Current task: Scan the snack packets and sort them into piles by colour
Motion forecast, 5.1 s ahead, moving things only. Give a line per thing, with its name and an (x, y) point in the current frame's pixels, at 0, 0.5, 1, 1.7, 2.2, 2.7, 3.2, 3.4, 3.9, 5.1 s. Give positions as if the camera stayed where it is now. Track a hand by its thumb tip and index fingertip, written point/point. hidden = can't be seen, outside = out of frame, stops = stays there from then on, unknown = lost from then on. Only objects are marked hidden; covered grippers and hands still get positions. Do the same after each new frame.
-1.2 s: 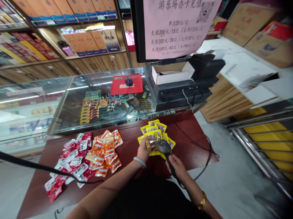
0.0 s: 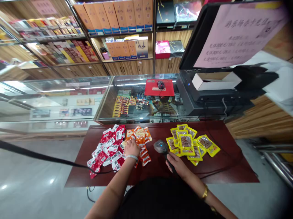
handheld barcode scanner: (162, 149) (162, 146) (168, 134) (165, 139) (166, 139) (166, 137) (167, 139) (167, 139) (168, 140) (170, 147)
orange snack packet: (139, 136) (145, 134) (161, 129) (168, 127) stops
orange snack packet: hidden hidden hidden (143, 131) (159, 129) (162, 130) (164, 132) (164, 132) (164, 132) hidden
orange snack packet: hidden hidden hidden hidden hidden (140, 141) (142, 138) (144, 137) (161, 146) hidden
orange snack packet: hidden hidden hidden hidden hidden (149, 131) (149, 131) (149, 131) (148, 131) (159, 136)
left hand: (140, 146)/(134, 142) (146, 141)/(144, 139) (161, 138)/(159, 137) (147, 141)/(142, 137) (154, 140)/(152, 138) unknown
right hand: (166, 155)/(167, 159) (166, 151)/(166, 156) (172, 139)/(171, 144) (169, 143)/(169, 148) (170, 143)/(169, 147) (171, 142)/(171, 147) (171, 143)/(170, 148) (171, 143)/(170, 148) (173, 144)/(172, 149) (175, 152)/(175, 158)

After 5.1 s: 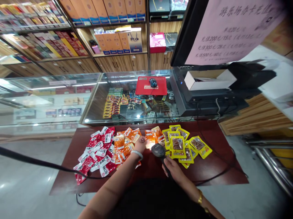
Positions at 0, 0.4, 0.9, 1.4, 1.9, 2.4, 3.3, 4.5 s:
orange snack packet: (136, 135) (136, 135) (142, 137) (141, 138) (148, 137) (154, 136) (154, 136) hidden
orange snack packet: hidden hidden hidden hidden hidden (143, 138) (150, 136) (149, 135)
left hand: (150, 140)/(147, 141) (142, 143)/(137, 133) (140, 148)/(139, 141) (138, 142)/(135, 137) (147, 138)/(145, 134) (143, 141)/(138, 133) (148, 139)/(148, 133) (137, 153)/(135, 146)

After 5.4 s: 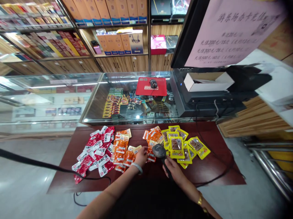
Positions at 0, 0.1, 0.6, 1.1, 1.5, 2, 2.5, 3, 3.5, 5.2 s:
handheld barcode scanner: (160, 153) (161, 153) (158, 155) (160, 156) (158, 158) (154, 159) stops
orange snack packet: (141, 158) (142, 157) (142, 156) (146, 156) (146, 158) (148, 154) (159, 150) (159, 150) (159, 150) hidden
orange snack packet: hidden hidden hidden hidden hidden hidden (135, 166) (135, 166) (141, 165) (146, 163)
orange snack packet: hidden hidden hidden hidden hidden hidden (132, 154) (132, 154) (134, 154) (144, 150)
left hand: (152, 153)/(150, 149) (153, 155)/(151, 149) (137, 157)/(134, 150) (145, 158)/(140, 148) (143, 159)/(141, 153) (144, 157)/(144, 151) (132, 159)/(128, 152) (128, 165)/(126, 156) (130, 161)/(130, 162) (142, 147)/(143, 150)
right hand: (165, 159)/(163, 162) (165, 159)/(163, 162) (163, 161)/(161, 163) (165, 162)/(161, 163) (163, 164)/(158, 162) (160, 165)/(157, 167) (160, 163)/(158, 165) (160, 164)/(158, 165) (160, 164)/(157, 165) (159, 165)/(156, 164)

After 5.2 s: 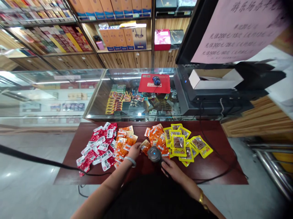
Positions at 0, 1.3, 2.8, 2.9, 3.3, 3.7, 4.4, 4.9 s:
handheld barcode scanner: (156, 156) (158, 154) (157, 155) (156, 155) (156, 155) (155, 155) (154, 154) (151, 152)
orange snack packet: (146, 147) (159, 143) hidden hidden hidden hidden hidden hidden
orange snack packet: (130, 142) (130, 142) (142, 149) (144, 148) (149, 148) (150, 148) hidden hidden
orange snack packet: hidden hidden (120, 164) (120, 164) (120, 164) (126, 162) (144, 148) (150, 144)
left hand: (144, 144)/(144, 146) (129, 147)/(128, 145) (141, 156)/(138, 152) (143, 156)/(140, 152) (147, 156)/(146, 152) (125, 163)/(125, 154) (147, 154)/(145, 148) (151, 149)/(150, 141)
right hand: (161, 162)/(157, 161) (163, 160)/(159, 159) (162, 161)/(158, 158) (161, 161)/(157, 158) (161, 161)/(157, 159) (160, 161)/(156, 159) (159, 160)/(155, 158) (156, 158)/(153, 158)

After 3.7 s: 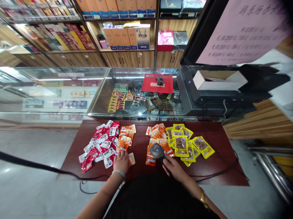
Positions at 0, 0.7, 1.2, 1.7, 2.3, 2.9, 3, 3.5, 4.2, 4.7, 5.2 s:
handheld barcode scanner: (158, 153) (157, 152) (154, 150) (139, 153) (143, 153) (149, 150) (149, 149) (144, 150) stops
orange snack packet: (129, 160) (148, 146) (154, 142) (153, 146) hidden hidden hidden hidden hidden hidden hidden
orange snack packet: (124, 143) (124, 143) (124, 143) (124, 143) (129, 148) (142, 143) (147, 144) (152, 143) hidden hidden hidden
orange snack packet: hidden hidden hidden hidden (124, 138) (124, 138) (124, 138) (124, 138) (127, 138) (142, 135) (149, 137)
left hand: (127, 161)/(127, 152) (149, 152)/(147, 147) (154, 148)/(152, 140) (123, 152)/(119, 147) (128, 151)/(125, 149) (142, 147)/(142, 146) (144, 145)/(145, 144) (123, 141)/(117, 135) (129, 140)/(125, 137) (142, 139)/(141, 135) (132, 141)/(126, 138)
right hand: (163, 159)/(158, 158) (162, 159)/(158, 157) (159, 157)/(156, 156) (143, 158)/(143, 159) (146, 159)/(145, 159) (153, 155)/(151, 158) (153, 154)/(151, 156) (148, 155)/(146, 156) (149, 156)/(147, 158) stops

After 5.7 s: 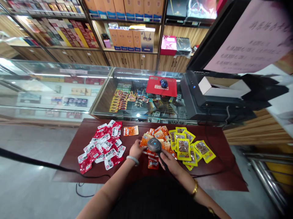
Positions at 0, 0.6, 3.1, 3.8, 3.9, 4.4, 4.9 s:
handheld barcode scanner: (155, 147) (155, 149) (153, 158) (129, 155) (127, 155) (131, 150) (132, 148)
orange snack packet: (131, 131) (131, 131) (146, 153) hidden hidden hidden hidden
red and white snack packet: (116, 129) (116, 129) (116, 129) (116, 129) (116, 129) (117, 127) (124, 134)
left hand: (145, 147)/(142, 144) (146, 140)/(146, 136) (139, 156)/(139, 153) (112, 141)/(112, 136) (110, 137)/(111, 130) (114, 136)/(116, 131) (123, 131)/(118, 135)
right hand: (160, 153)/(157, 155) (160, 155)/(156, 155) (158, 163)/(155, 164) (131, 161)/(133, 165) (128, 162)/(130, 164) (133, 156)/(134, 158) (134, 153)/(134, 154)

